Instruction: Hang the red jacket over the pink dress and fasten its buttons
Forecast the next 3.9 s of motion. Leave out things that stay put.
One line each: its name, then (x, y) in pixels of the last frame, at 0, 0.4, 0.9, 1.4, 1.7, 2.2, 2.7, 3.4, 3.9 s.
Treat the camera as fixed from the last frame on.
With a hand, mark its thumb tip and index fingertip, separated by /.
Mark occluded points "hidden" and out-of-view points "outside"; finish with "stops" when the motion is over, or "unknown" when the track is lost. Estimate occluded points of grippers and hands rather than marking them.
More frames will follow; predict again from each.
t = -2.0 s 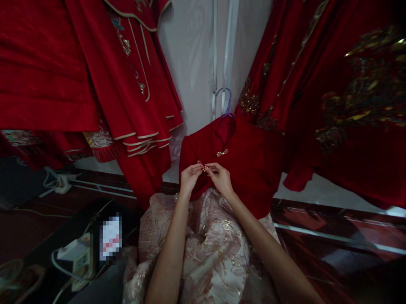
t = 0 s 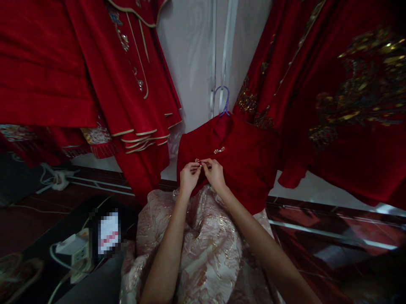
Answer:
left hand: (201, 168)/(200, 165) (190, 178)/(189, 172) (195, 176)/(194, 173) (197, 188)/(198, 184) (198, 189)/(197, 184) (198, 190)/(201, 185) (200, 188)/(201, 184) (202, 187)/(201, 186) (197, 191)/(195, 185)
right hand: (204, 163)/(201, 162) (232, 187)/(229, 185) (218, 189)/(219, 182) (219, 193)/(221, 188) (220, 193)/(223, 190) (204, 185)/(205, 185) (205, 182)/(204, 181) (204, 183)/(205, 182) (217, 183)/(216, 182)

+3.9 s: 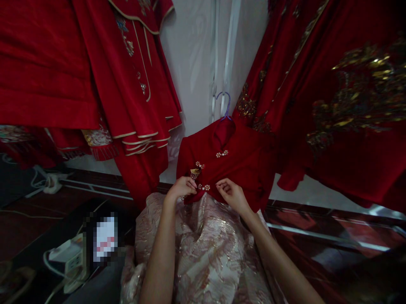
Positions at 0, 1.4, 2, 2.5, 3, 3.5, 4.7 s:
left hand: (198, 194)/(197, 188) (206, 192)/(204, 187) (210, 194)/(209, 190) (201, 167)/(203, 167) (204, 166)/(207, 169) (225, 156)/(223, 153) (225, 154)/(224, 156)
right hand: (219, 186)/(218, 185) (212, 192)/(211, 188) (212, 190)/(212, 191) (218, 194)/(219, 196) (215, 198)/(217, 200) (223, 201)/(224, 203) (226, 205)/(223, 205)

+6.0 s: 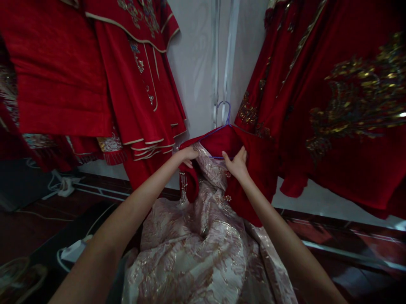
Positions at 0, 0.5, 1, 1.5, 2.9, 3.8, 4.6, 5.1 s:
red jacket with flower buttons: (233, 165) (229, 145) (227, 151) (192, 173) stops
pink brocade dress: (209, 241) (209, 241) (218, 222) (218, 223) (221, 235) (227, 236) (221, 236) (219, 232)
right hand: (223, 151)/(242, 145) (265, 138)/(269, 141) (265, 132)/(267, 146) (267, 141)/(266, 142) (307, 153)/(306, 150) (271, 138)/(270, 137) (264, 137)/(266, 138) (264, 137)/(267, 138)

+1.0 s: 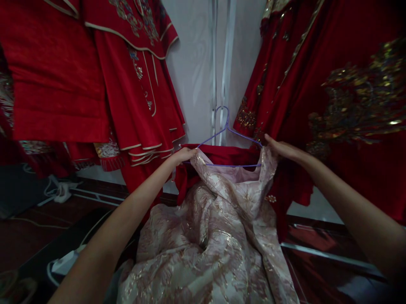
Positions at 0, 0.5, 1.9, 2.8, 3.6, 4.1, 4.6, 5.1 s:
red jacket with flower buttons: (225, 157) (189, 180) (189, 180) (189, 180) (189, 180) (189, 180) (189, 180) (182, 180)
pink brocade dress: (216, 234) (216, 235) (220, 246) (226, 248) (220, 246) (218, 242) (217, 239) (215, 239)
left hand: (200, 149)/(197, 156) (193, 149)/(196, 152) (225, 173)/(228, 172) (236, 173)/(241, 170) (180, 161)/(182, 161) (180, 157)/(183, 159) (187, 151)/(189, 155) (184, 157)/(183, 160)
right hand: (263, 136)/(266, 151) (266, 146)/(265, 147) (307, 159)/(306, 155) (270, 142)/(269, 142) (263, 142)/(265, 143) (262, 142)/(266, 143) (259, 143)/(264, 148) (257, 144)/(263, 149)

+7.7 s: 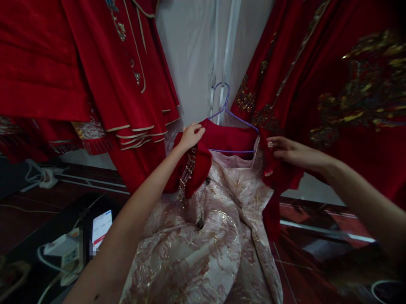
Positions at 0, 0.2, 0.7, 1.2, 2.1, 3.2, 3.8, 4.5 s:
red jacket with flower buttons: (216, 148) (219, 145) (217, 143) (222, 142) (223, 141) (220, 141) (223, 139) (224, 142)
left hand: (202, 128)/(200, 135) (204, 129)/(203, 135) (208, 136)/(205, 133) (205, 135)/(205, 133) (206, 136)/(205, 135) (206, 137)/(204, 135) (205, 138)/(204, 135) (202, 140)/(198, 137)
right hand: (269, 153)/(265, 141) (250, 150)/(261, 135) (273, 151)/(279, 144) (293, 158)/(281, 128) (273, 187)/(261, 176) (259, 139)/(265, 131) (261, 119)/(263, 129) (257, 133)/(264, 134)

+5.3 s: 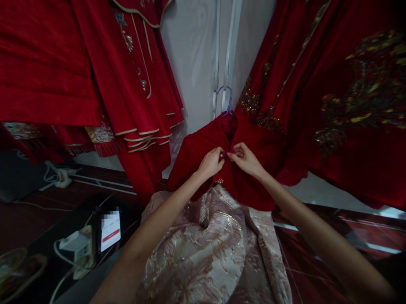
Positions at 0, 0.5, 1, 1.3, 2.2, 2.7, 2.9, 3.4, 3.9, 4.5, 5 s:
left hand: (224, 159)/(226, 154) (223, 158)/(225, 155) (231, 160)/(231, 158) (233, 158)/(231, 157) (232, 158)/(233, 161) (231, 157)/(235, 158) (219, 161)/(224, 161) (210, 168)/(212, 165) (208, 169)/(210, 167) (211, 169)/(211, 166) (204, 172)/(205, 169)
right hand: (228, 155)/(233, 151) (232, 155)/(234, 153) (235, 153)/(236, 153) (235, 155)/(235, 152) (229, 176)/(238, 152) (237, 175)/(237, 167) (228, 172)/(229, 165) (218, 175)/(214, 165) (216, 170)/(217, 167) (215, 167)/(214, 165) (224, 171)/(220, 169)

